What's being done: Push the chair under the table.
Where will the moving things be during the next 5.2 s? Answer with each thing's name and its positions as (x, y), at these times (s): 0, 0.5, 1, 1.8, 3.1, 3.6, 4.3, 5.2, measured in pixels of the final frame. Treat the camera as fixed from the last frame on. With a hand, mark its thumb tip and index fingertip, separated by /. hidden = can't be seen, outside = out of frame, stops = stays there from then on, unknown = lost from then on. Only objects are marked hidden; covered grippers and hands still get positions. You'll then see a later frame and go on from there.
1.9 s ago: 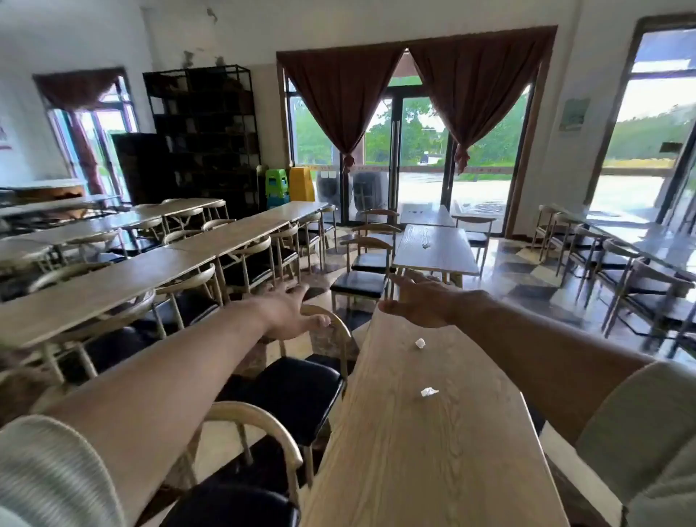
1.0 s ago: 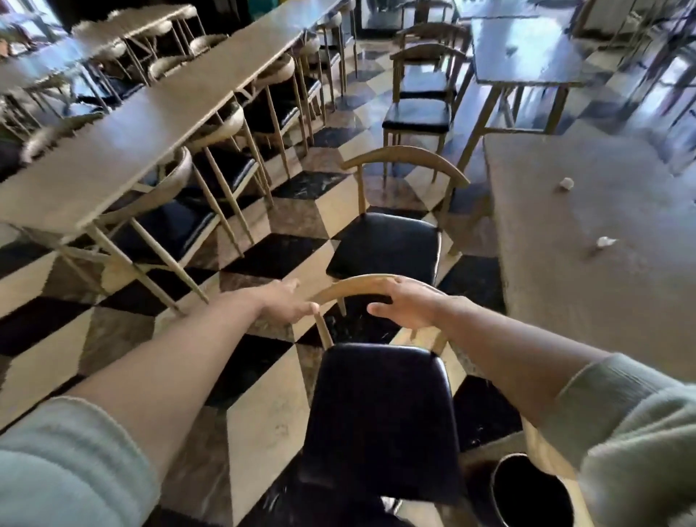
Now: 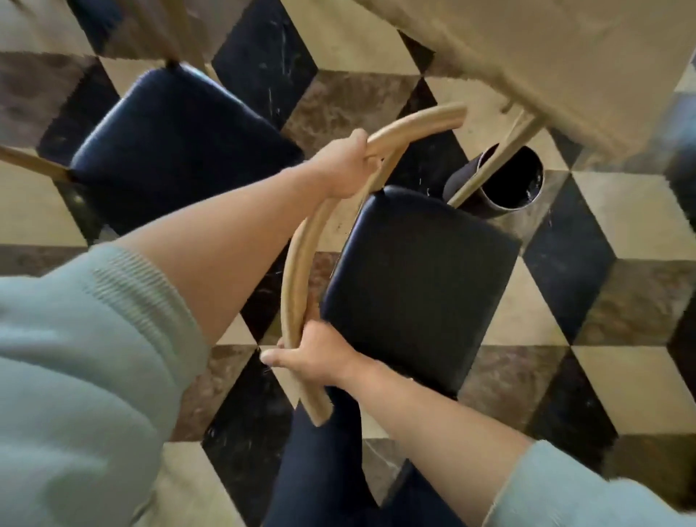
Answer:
wooden chair with black seat: (402, 277) (344, 242) (354, 182) (413, 133) (305, 52) stops
wooden chair with black seat: (169, 147) (169, 147) (169, 147) (169, 147) (111, 116) (40, 63) outside outside
left hand: (374, 160)/(365, 155) (224, 188)/(208, 181) (249, 180)/(241, 191) (346, 90)/(338, 127) outside outside outside outside

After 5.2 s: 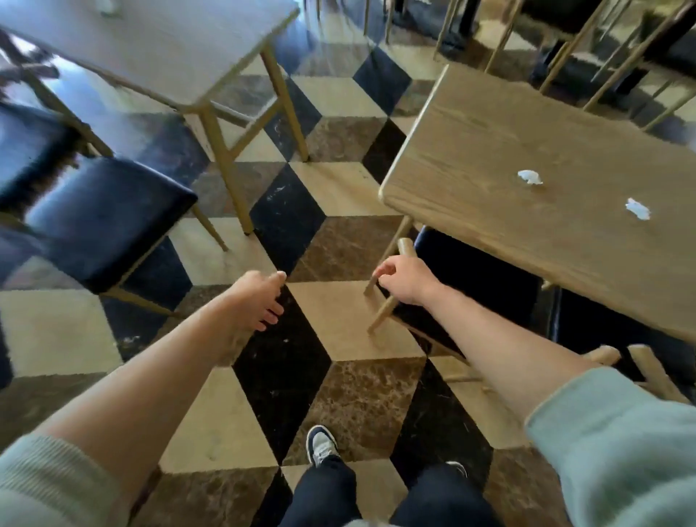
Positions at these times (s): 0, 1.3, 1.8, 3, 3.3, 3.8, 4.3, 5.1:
wooden chair with black seat: (103, 223) (80, 188) (81, 200) (132, 144) (141, 148) (144, 133) stops
wooden chair with black seat: (27, 152) (27, 152) (27, 152) (27, 152) (27, 152) (27, 152) (27, 152) (21, 183)
left hand: (285, 276)/(282, 296) outside outside outside (13, 84)/(1, 106) outside outside outside
right hand: (379, 276)/(372, 280) outside outside (53, 124)/(50, 123) (68, 129)/(72, 129) outside outside outside

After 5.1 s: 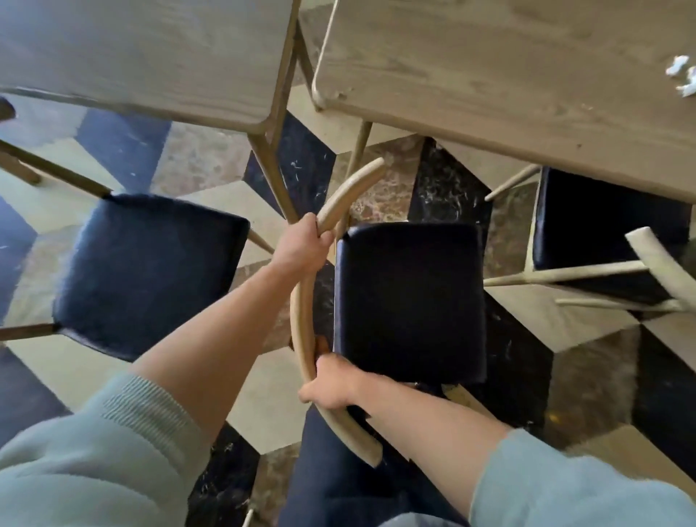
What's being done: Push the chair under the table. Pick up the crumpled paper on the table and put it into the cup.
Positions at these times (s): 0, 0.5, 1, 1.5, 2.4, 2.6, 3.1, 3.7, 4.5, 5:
wooden chair with black seat: (391, 304) (398, 230) (437, 204) (456, 201) (456, 201) (456, 201) (456, 201) (456, 201) (456, 201) hidden
wooden chair with black seat: (141, 277) (141, 277) (141, 277) (141, 277) (126, 268) (134, 262) (120, 257) (108, 181) (180, 191) (180, 191)
left hand: (329, 230)/(319, 235) (329, 219)/(324, 235) (438, 205)/(433, 227) (294, 249)/(301, 269) outside outside outside outside outside outside
right hand: (298, 395)/(312, 378) (424, 342)/(390, 305) (569, 263)/(554, 236) (400, 230)/(393, 233) outside outside outside outside (57, 162)/(40, 165) outside

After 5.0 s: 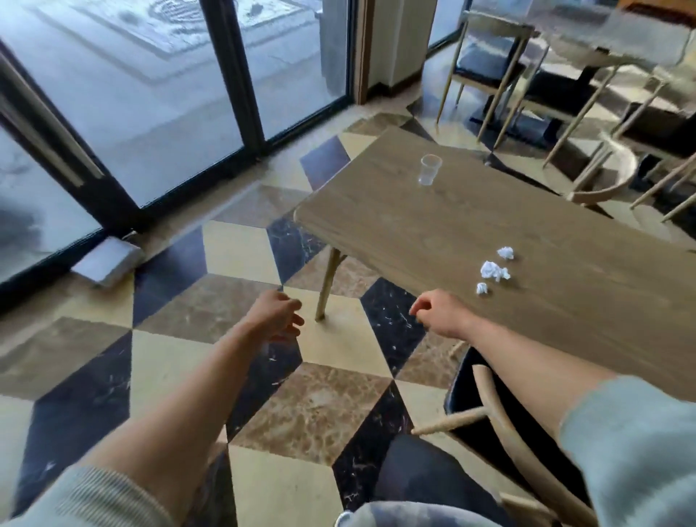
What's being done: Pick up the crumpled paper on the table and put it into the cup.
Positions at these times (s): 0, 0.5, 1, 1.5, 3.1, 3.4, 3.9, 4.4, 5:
wooden chair with black seat: (604, 174) (604, 174) (604, 174) (604, 174) (604, 174) (562, 159) (550, 181) (509, 215) (453, 221)
left hand: (298, 304)/(300, 314) (191, 182)/(197, 193) (191, 103)/(191, 109) (305, 58)/(303, 62) (641, 127)/(632, 137) (616, 164)/(614, 182) (613, 172)/(611, 189) (600, 172)/(619, 195) (543, 157)/(544, 166)
right hand: (421, 315)/(411, 319) (276, 189)/(269, 193) (250, 107)/(246, 110) (335, 77)/(336, 81) (611, 128)/(606, 135) (628, 150)/(615, 164) (618, 146)/(613, 163) (546, 140)/(553, 155) (471, 129)/(476, 138)

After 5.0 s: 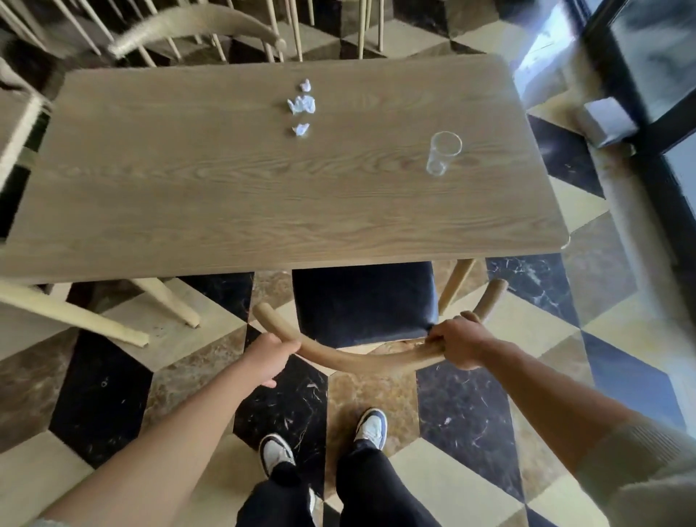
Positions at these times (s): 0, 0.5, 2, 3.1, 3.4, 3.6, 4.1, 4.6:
clear plastic cup: (443, 153) (443, 153) (250, 136) (182, 211) (71, 280) outside outside outside
bunch of crumpled white paper: (302, 105) (302, 105) (303, 80) (148, 199) (43, 284) outside outside outside
left hand: (298, 341)/(289, 345) (282, 253)/(287, 259) (231, 115)/(222, 92) (167, 215)/(154, 177) (50, 282)/(26, 262) outside outside outside
right hand: (447, 343)/(427, 345) (429, 194)/(447, 171) (290, 81)/(293, 76) (153, 162)/(123, 180) outside outside outside outside

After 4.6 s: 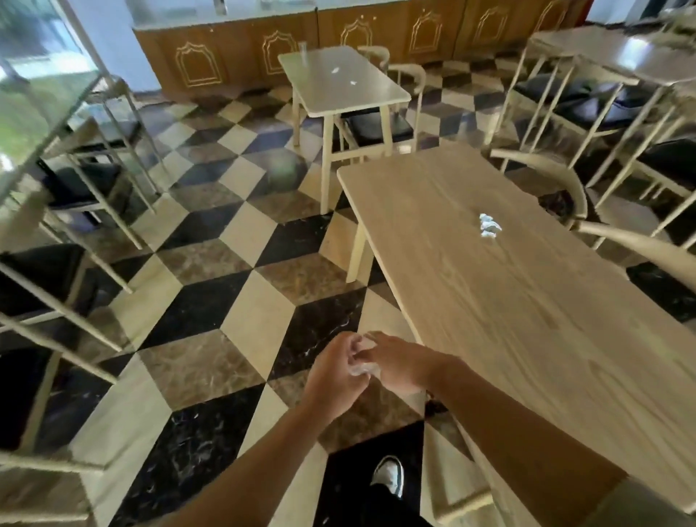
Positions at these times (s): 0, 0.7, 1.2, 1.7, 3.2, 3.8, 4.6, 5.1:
clear plastic cup: (363, 356) (423, 208) (389, 162) (316, 141) (276, 56) (323, 59) (299, 49) (284, 41)
bunch of crumpled white paper: (362, 364) (419, 211) (386, 164) hidden hidden (322, 60) hidden hidden
bunch of crumpled white paper: (489, 226) (489, 226) (410, 185) (316, 139) (278, 61) (325, 65) (301, 55) hidden
crumpled white paper: (352, 84) (352, 84) (352, 84) (352, 84) (352, 84) (356, 81) (304, 37) (286, 43)
crumpled white paper: (335, 70) (335, 70) (335, 70) (335, 70) (335, 70) (335, 70) (301, 37) (285, 42)
left hand: (371, 372)/(364, 340) (425, 217)/(427, 201) (388, 167)/(391, 157) (317, 143)/(318, 138) (278, 56)/(280, 55) (321, 61)/(326, 58) (297, 49)/(301, 48) (285, 42)/(286, 41)
right hand: (381, 366)/(350, 362) (496, 243)/(508, 252) (409, 177)/(409, 177) (314, 131)/(313, 132) (278, 54)/(272, 57) (351, 79)/(355, 79) (301, 35)/(303, 36) (286, 31)/(285, 32)

